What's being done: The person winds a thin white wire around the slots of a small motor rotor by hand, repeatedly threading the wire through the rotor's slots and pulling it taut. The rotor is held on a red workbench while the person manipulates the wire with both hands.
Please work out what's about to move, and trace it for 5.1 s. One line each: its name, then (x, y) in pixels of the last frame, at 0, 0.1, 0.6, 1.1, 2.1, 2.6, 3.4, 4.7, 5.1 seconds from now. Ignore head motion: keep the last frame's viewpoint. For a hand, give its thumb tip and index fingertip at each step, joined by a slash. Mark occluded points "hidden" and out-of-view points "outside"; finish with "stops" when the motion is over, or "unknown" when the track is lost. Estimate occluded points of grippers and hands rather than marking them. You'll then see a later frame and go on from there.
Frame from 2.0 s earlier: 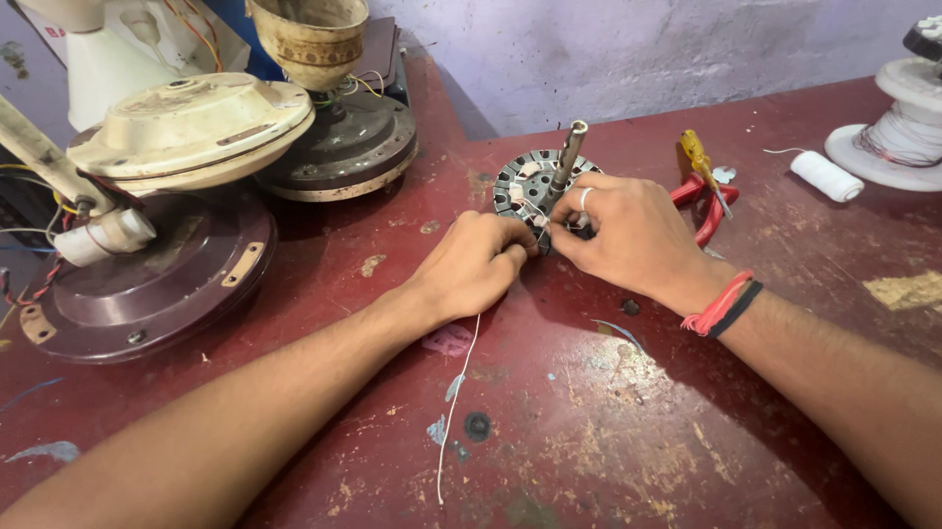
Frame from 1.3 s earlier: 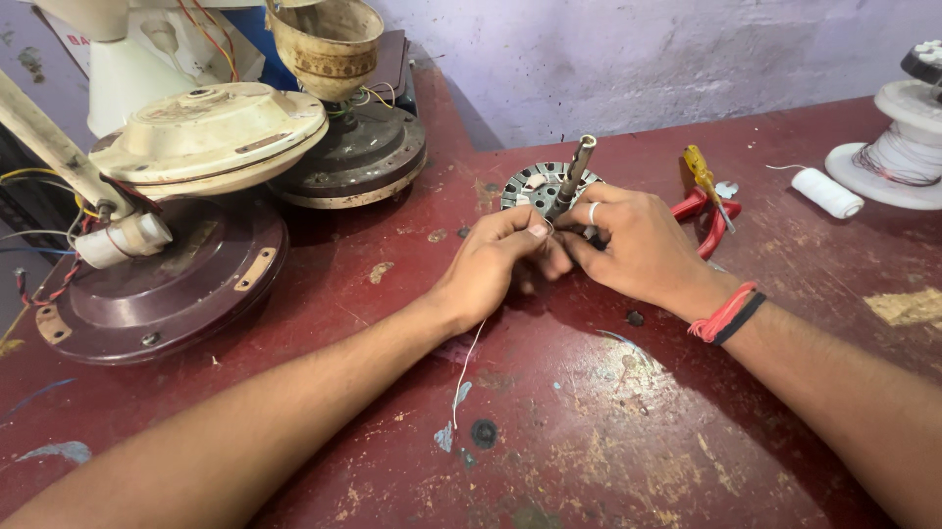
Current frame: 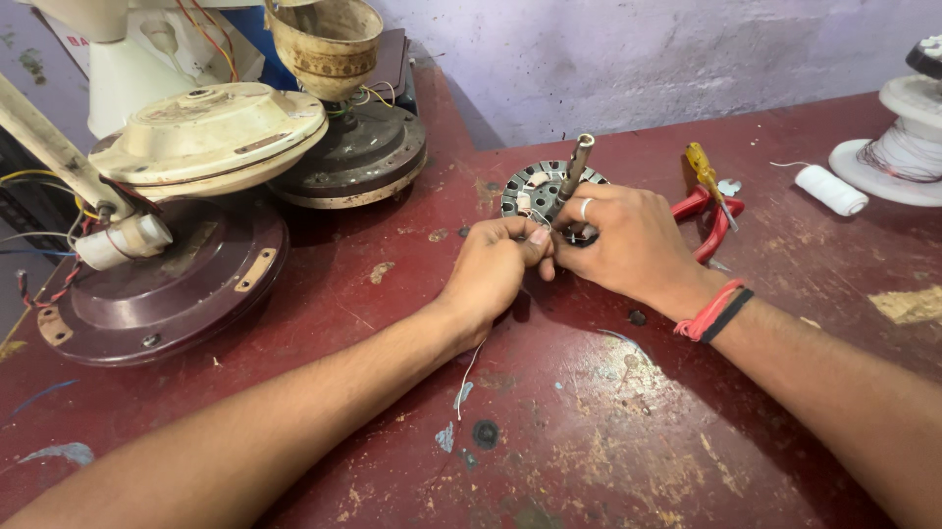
thin white wire: (475, 354) (476, 353) (470, 366) (656, 167) (546, 287) (546, 290) (588, 217) (530, 257) (531, 252)
left hand: (545, 234)/(552, 254) (542, 236)/(550, 256) (532, 220)/(541, 249) (539, 257)/(548, 267) (555, 230)/(558, 225) (517, 225)/(516, 228) (552, 237)/(545, 246) (507, 236)/(524, 262) (513, 238)/(518, 260)
right hand: (554, 243)/(560, 227) (553, 241)/(564, 229) (550, 275)/(547, 264) (734, 87)/(714, 110) (556, 240)/(559, 269) (516, 412)/(544, 403) (651, 178)/(626, 174) (569, 261)/(553, 235) (547, 262)/(544, 247)

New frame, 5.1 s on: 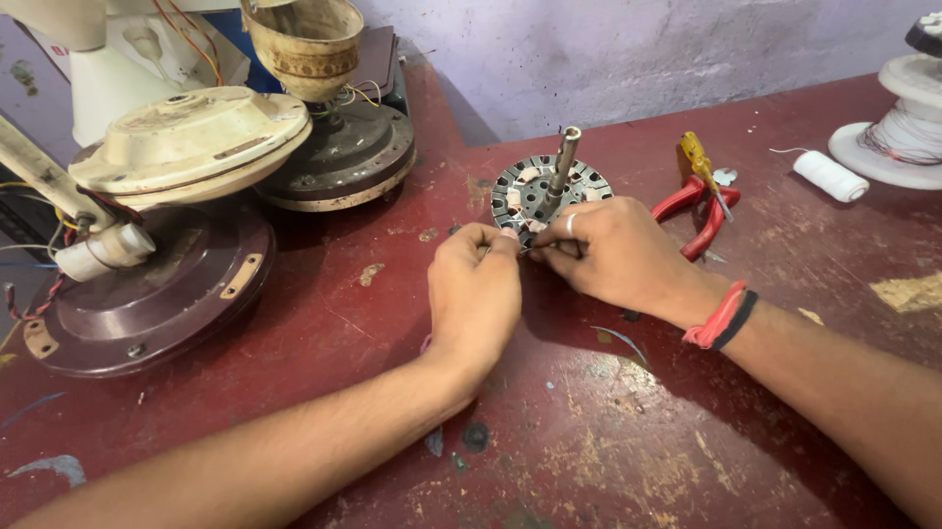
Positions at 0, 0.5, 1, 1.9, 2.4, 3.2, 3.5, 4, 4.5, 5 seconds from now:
thin white wire: (525, 248) (531, 248) (531, 236) (532, 227) (537, 221) (530, 220) (544, 221) (546, 236) (550, 262) (548, 234)
left hand: (505, 235)/(512, 257) (518, 247)/(516, 263) (514, 241)/(512, 259) (518, 241)/(519, 262) (526, 238)/(521, 251) (528, 235)/(522, 242) (530, 245)/(526, 245) (518, 242)/(558, 228) (546, 259)/(565, 246) (533, 283)/(526, 224)
right hand: (542, 258)/(539, 243) (551, 257)/(545, 242) (558, 252)/(537, 209) (556, 210)/(550, 205) (573, 211)/(556, 195) (551, 212)/(539, 204) (563, 214)/(570, 206) (567, 242)/(571, 258) (567, 267)/(559, 267) (569, 230)/(555, 212)

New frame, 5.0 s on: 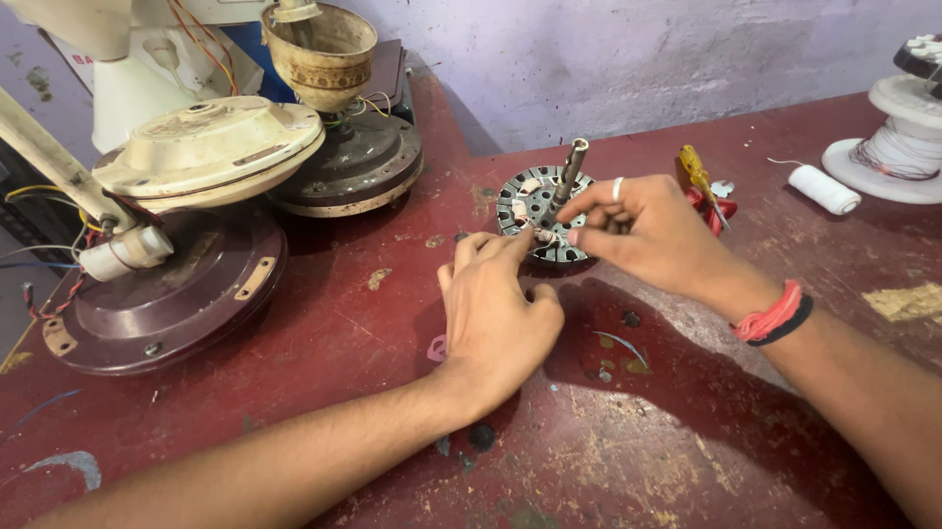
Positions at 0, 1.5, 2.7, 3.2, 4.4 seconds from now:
thin white wire: (551, 242) (540, 251) (543, 237) (552, 238) (532, 356)
left hand: (536, 290)/(530, 232) (527, 265)/(531, 240) (552, 252)/(539, 238) (539, 229)/(540, 226) (545, 274)/(549, 282)
right hand: (571, 239)/(557, 221) (555, 248)/(548, 244) (556, 245)/(553, 241) (548, 251)/(533, 235) outside/(564, 528)

